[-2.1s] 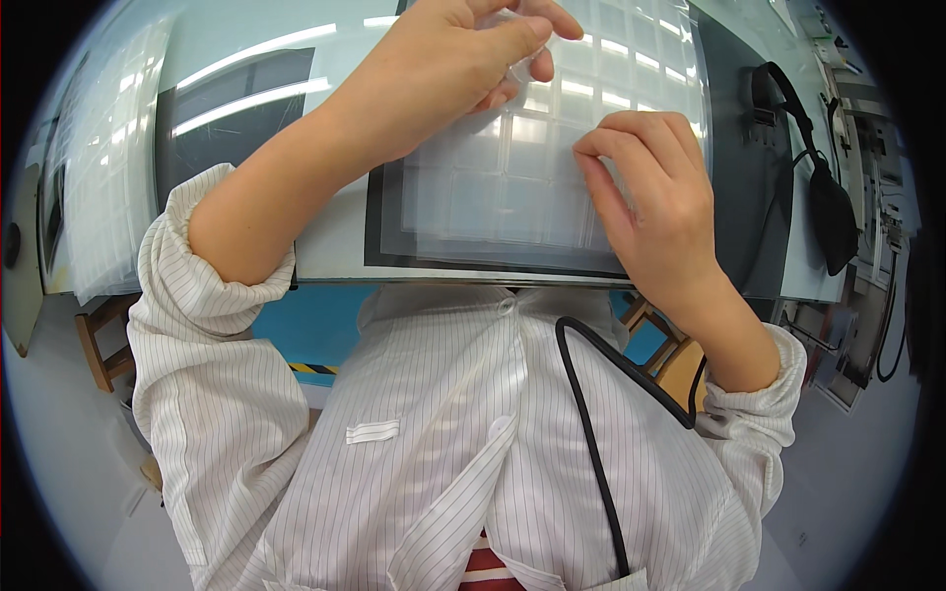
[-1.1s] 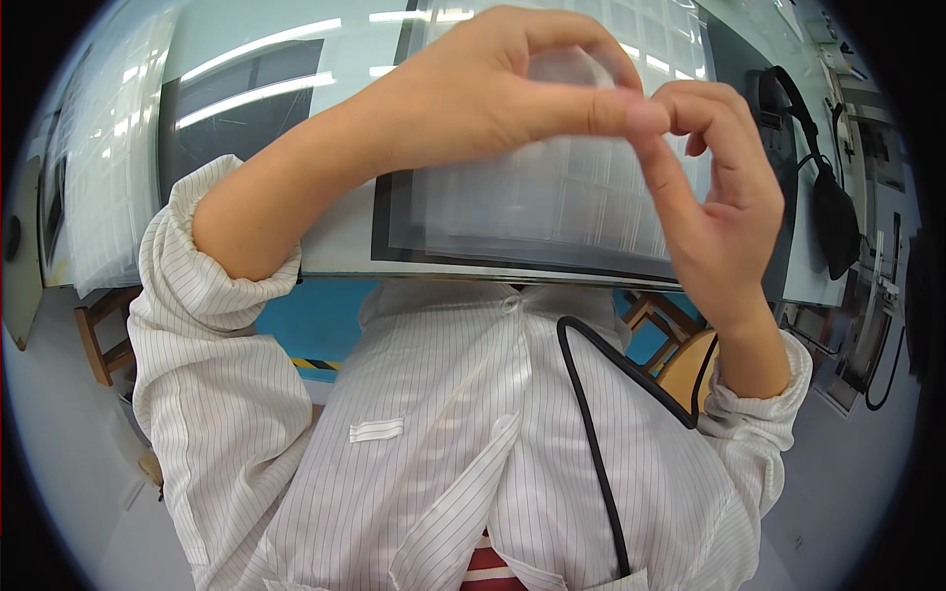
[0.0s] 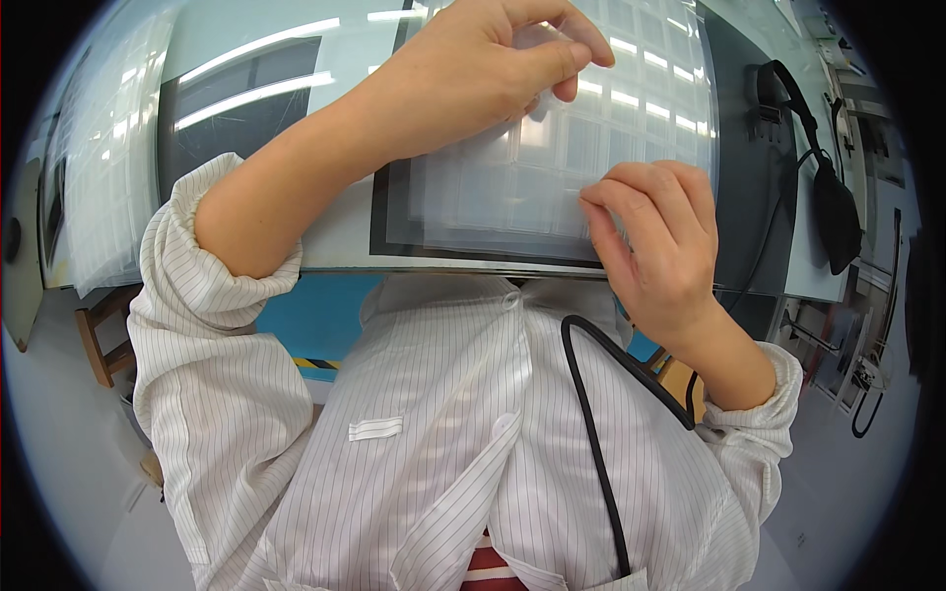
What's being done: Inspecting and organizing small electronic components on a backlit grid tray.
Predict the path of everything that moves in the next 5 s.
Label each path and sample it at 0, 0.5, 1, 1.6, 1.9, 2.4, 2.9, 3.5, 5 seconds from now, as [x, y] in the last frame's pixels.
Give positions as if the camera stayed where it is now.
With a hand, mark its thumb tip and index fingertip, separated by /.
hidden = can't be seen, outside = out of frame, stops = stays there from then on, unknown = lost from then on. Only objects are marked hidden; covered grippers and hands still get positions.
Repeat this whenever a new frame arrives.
bunch of clear film scraps: [544, 64] [524, 53] [541, 51] [490, 32] [490, 37] [505, 39] [475, 22] [474, 25] [467, 12]
left hand: [583, 57]/[596, 66] [562, 5]/[570, 35] [606, 78]/[603, 93] outside/[532, 13] outside/[532, 18] [588, 53]/[583, 66] outside outside/[514, 9] outside
right hand: [602, 201]/[601, 185] [594, 201]/[592, 174] [630, 87]/[627, 48] [562, 131]/[560, 112] [560, 129]/[553, 110] [601, 66]/[597, 45] [526, 117]/[509, 93] [516, 124]/[498, 103] [468, 113]/[448, 97]

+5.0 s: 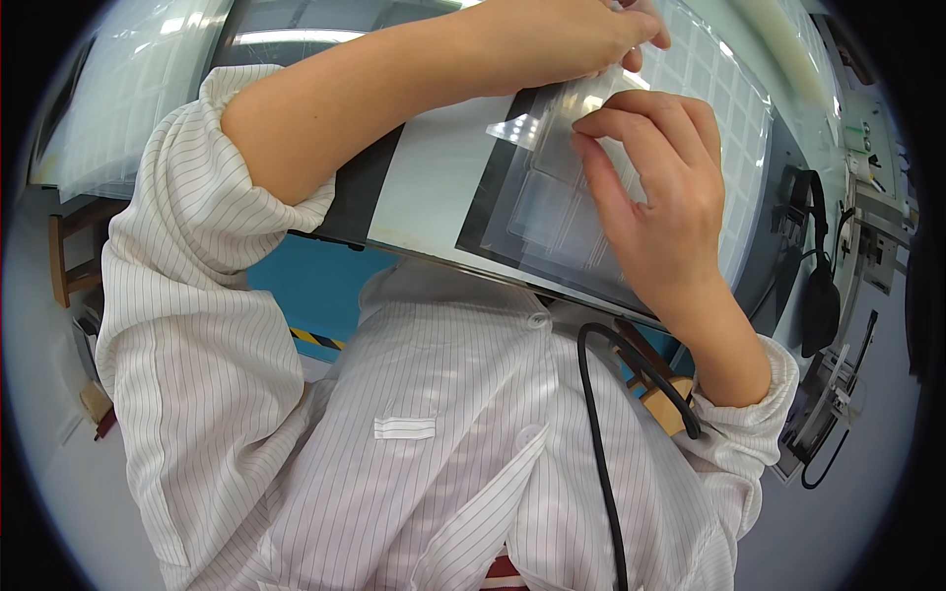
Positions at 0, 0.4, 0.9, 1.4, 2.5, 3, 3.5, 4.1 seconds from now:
bunch of clear film scraps: [618, 47] [626, 64] [636, 88] [637, 80] [640, 115] [637, 120] [664, 124] [638, 123]
left hand: [648, 24]/[646, 47] [673, 28]/[656, 54] [696, 67]/[683, 86] [681, 65]/[671, 81] [706, 108]/[691, 123] [701, 115]/[685, 126] [733, 185]/[704, 171] [702, 140]/[680, 149]
right hand: [592, 142]/[589, 123] [662, 134]/[670, 108] [651, 190]/[660, 164] [573, 208]/[571, 186] [628, 224]/[631, 205] [609, 232]/[613, 218] [715, 198]/[727, 185] [633, 253]/[640, 233]

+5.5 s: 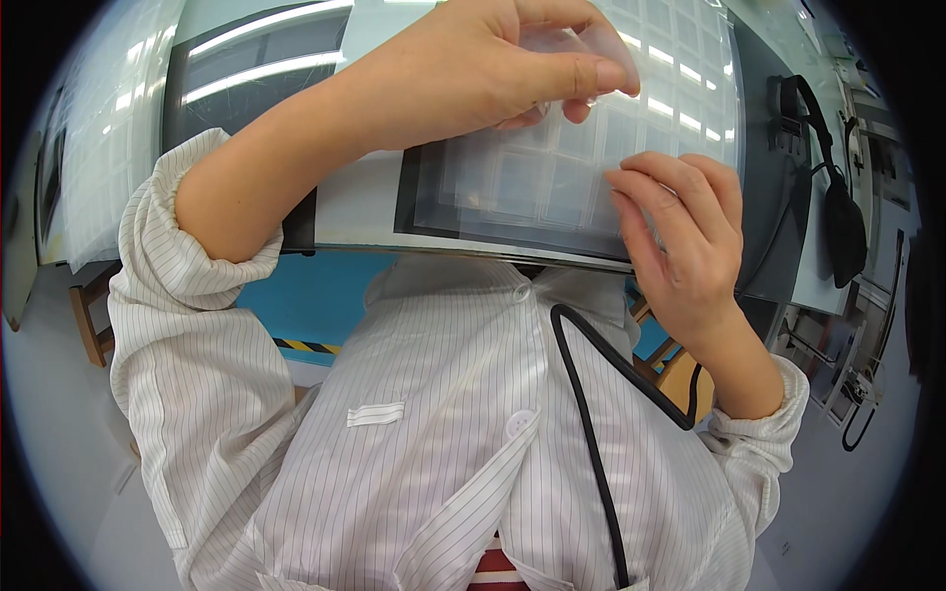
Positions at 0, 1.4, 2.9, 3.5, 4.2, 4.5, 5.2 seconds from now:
clear plastic grid sheet: [576, 136] [576, 136] [579, 76] stops
right hand: [626, 202]/[628, 183] [683, 10]/outside outside [686, 7]/outside [691, 7]/outside [687, 1]/outside [699, 16]/[698, 12]

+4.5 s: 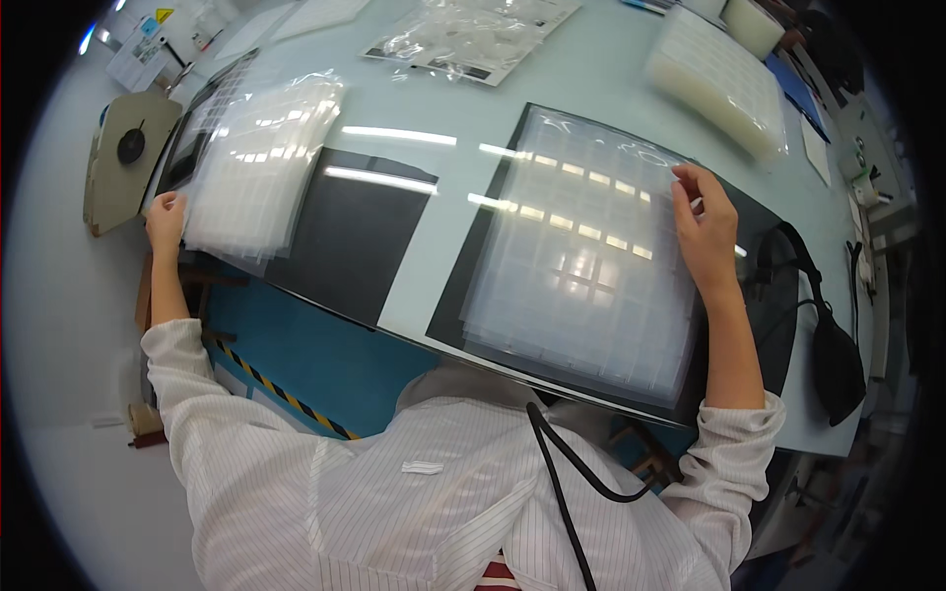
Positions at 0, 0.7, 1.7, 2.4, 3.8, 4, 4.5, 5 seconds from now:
left hand: [180, 196]/[172, 193] outside [643, 179]/[645, 171] [650, 190]/[655, 176] [652, 164]/[662, 165] [634, 145]/[645, 152] [606, 137]/[625, 137] [611, 141]/[631, 140]
right hand: [679, 184]/[678, 168] [693, 194]/[695, 191] [697, 198]/[700, 185] [701, 194]/[705, 188] [675, 177]/[674, 169] [671, 172]/[669, 162] [665, 183]/[666, 176] [663, 185]/[664, 176]

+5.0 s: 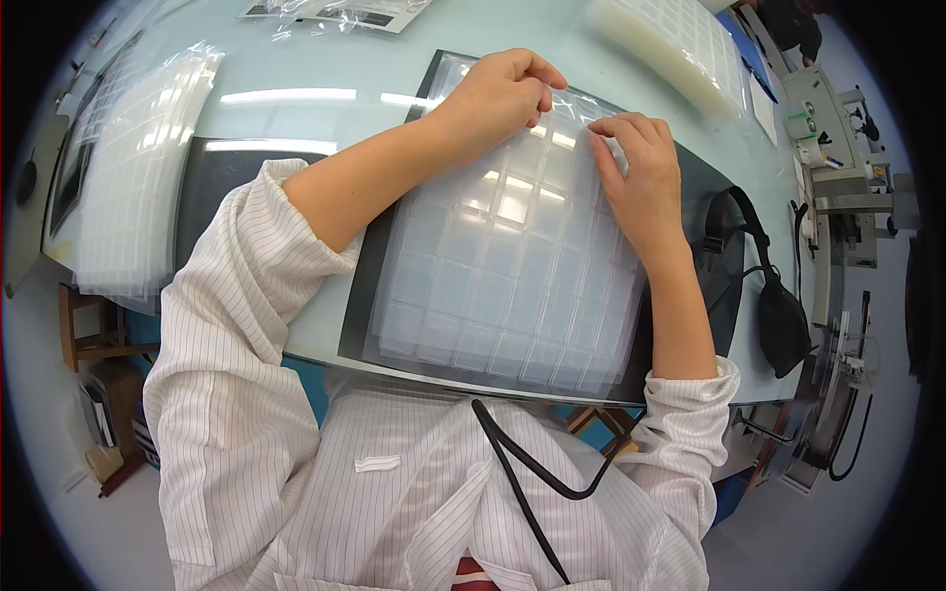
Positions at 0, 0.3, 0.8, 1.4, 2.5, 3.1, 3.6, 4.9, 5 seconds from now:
left hand: [539, 91]/[562, 89] [545, 95]/[563, 94] [546, 70]/[564, 81] [552, 53]/[547, 86] [472, 71]/[500, 81] [478, 79]/[507, 84] [500, 78]/[517, 88] [502, 69]/[501, 74] [491, 57]/[489, 71]
right hand: [600, 141]/[602, 131] [601, 137]/[604, 124] [592, 123]/[588, 110] [578, 128]/[582, 123] [543, 117]/[546, 106] [547, 115]/[551, 103] [554, 113]/[556, 101] [519, 86]/[519, 75] [512, 77]/[510, 70]

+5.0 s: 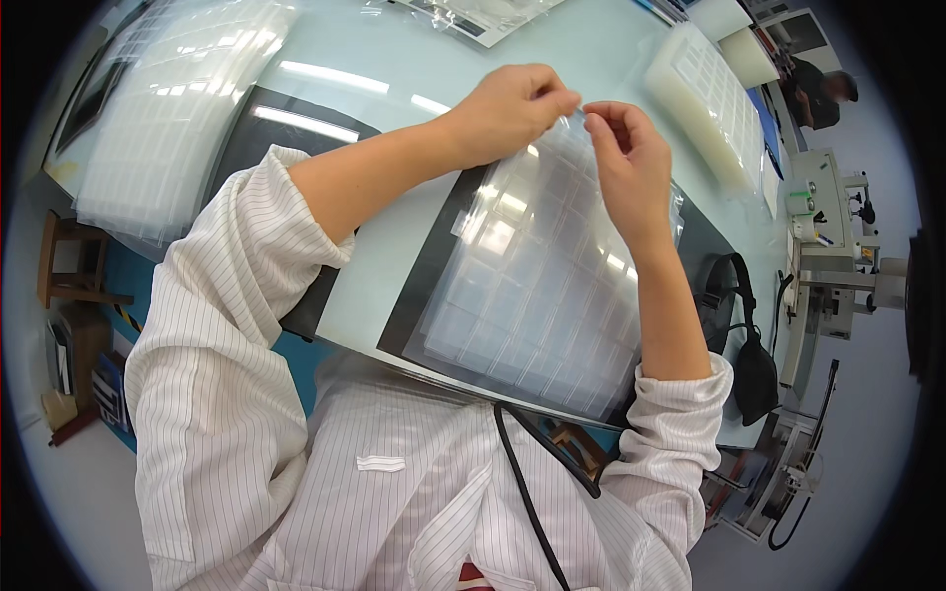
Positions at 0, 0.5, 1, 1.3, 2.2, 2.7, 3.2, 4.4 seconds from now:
left hand: [578, 100]/[566, 110] [531, 86]/[547, 88] [555, 86]/[548, 91] [557, 89]/[546, 92] [553, 82]/[540, 93] [558, 88]/[548, 92] [581, 89]/[566, 86] [557, 101]/[568, 101]
right hand: [585, 121]/[583, 113] [561, 130]/[566, 123] [557, 127]/[560, 116] [556, 126]/[557, 116] [567, 131]/[570, 124] [566, 126]/[571, 116] [584, 115]/[585, 116] [550, 158]/[556, 150]

